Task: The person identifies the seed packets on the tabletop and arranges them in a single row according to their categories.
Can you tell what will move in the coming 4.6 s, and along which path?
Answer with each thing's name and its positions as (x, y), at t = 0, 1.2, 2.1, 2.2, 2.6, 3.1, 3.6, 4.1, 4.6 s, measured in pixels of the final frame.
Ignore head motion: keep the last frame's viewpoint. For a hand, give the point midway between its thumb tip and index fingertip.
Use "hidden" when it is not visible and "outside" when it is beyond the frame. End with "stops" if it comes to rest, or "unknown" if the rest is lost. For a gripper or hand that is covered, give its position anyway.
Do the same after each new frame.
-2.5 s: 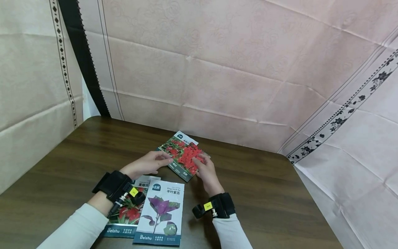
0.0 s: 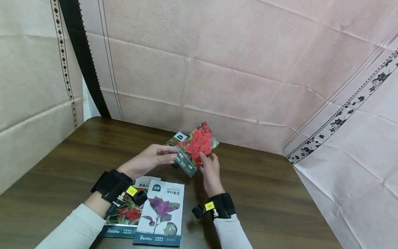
red salvia seed packet: (197, 148) (185, 148) (184, 157) (186, 161) (190, 168) (196, 193) (198, 203) (197, 208) (192, 213)
left hand: (174, 153) (168, 142) (173, 153) (174, 155) (174, 161) (176, 187) (179, 196) (179, 201) (176, 204)
right hand: (205, 152) (192, 152) (201, 147) (200, 147) (203, 151) (205, 162) (205, 174) (203, 180) (198, 185)

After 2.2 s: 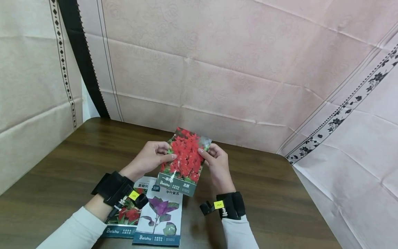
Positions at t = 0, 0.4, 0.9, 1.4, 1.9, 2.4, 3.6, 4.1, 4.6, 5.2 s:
red salvia seed packet: (185, 161) (189, 168) (195, 193) (197, 203) (196, 208) (191, 212) stops
left hand: (173, 155) (173, 162) (175, 187) (179, 196) (179, 201) (175, 204) (174, 205) (177, 175) (169, 164) (172, 167)
right hand: (199, 148) (201, 151) (204, 162) (204, 174) (203, 180) (197, 185) (197, 175) (196, 166) (193, 165) (189, 165)

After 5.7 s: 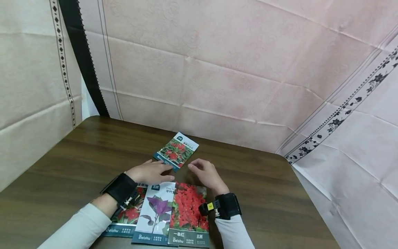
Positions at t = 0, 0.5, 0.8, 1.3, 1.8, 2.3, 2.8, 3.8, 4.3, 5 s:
white-topped red balsam seed packet: (177, 151) (177, 154) (176, 154) (174, 153) (174, 149) (194, 147) (183, 152) (199, 175) (216, 186) (220, 213)
left hand: (172, 172) (167, 156) (163, 151) (159, 152) (163, 154) (174, 152) (171, 147) (188, 153) (202, 175) (208, 216)
right hand: (188, 166) (188, 161) (187, 159) (186, 160) (186, 160) (200, 151) (192, 153) (217, 154) (230, 164) (226, 189)

